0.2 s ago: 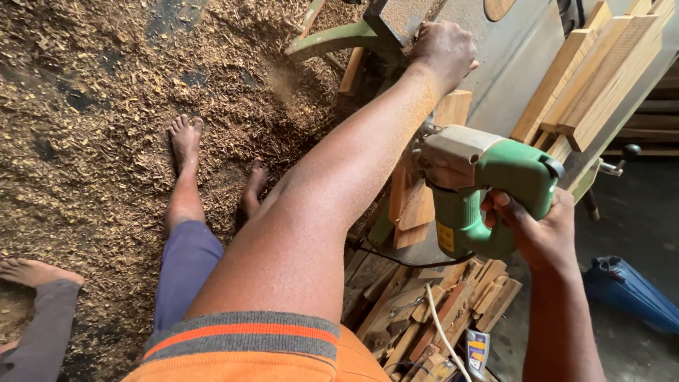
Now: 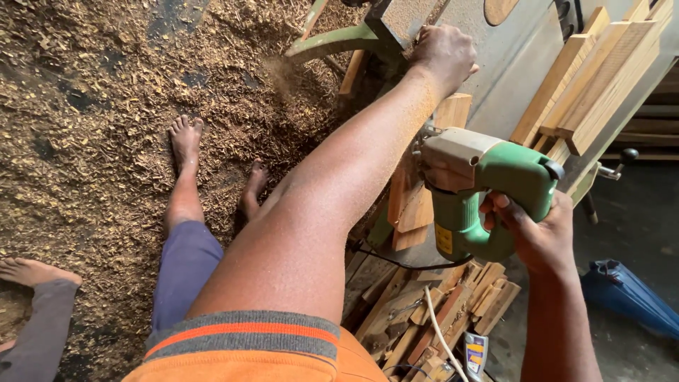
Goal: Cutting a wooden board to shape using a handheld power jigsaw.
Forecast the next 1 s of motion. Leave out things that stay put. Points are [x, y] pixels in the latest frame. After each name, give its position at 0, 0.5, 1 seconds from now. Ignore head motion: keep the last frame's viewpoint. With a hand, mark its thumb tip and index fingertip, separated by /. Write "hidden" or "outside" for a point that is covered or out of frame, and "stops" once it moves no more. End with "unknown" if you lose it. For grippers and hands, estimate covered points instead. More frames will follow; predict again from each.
green and grey power jigsaw: [484, 188] [485, 185] [474, 200]
right hand: [499, 195]/[494, 191] [501, 190]/[494, 189] [491, 214]/[485, 203]

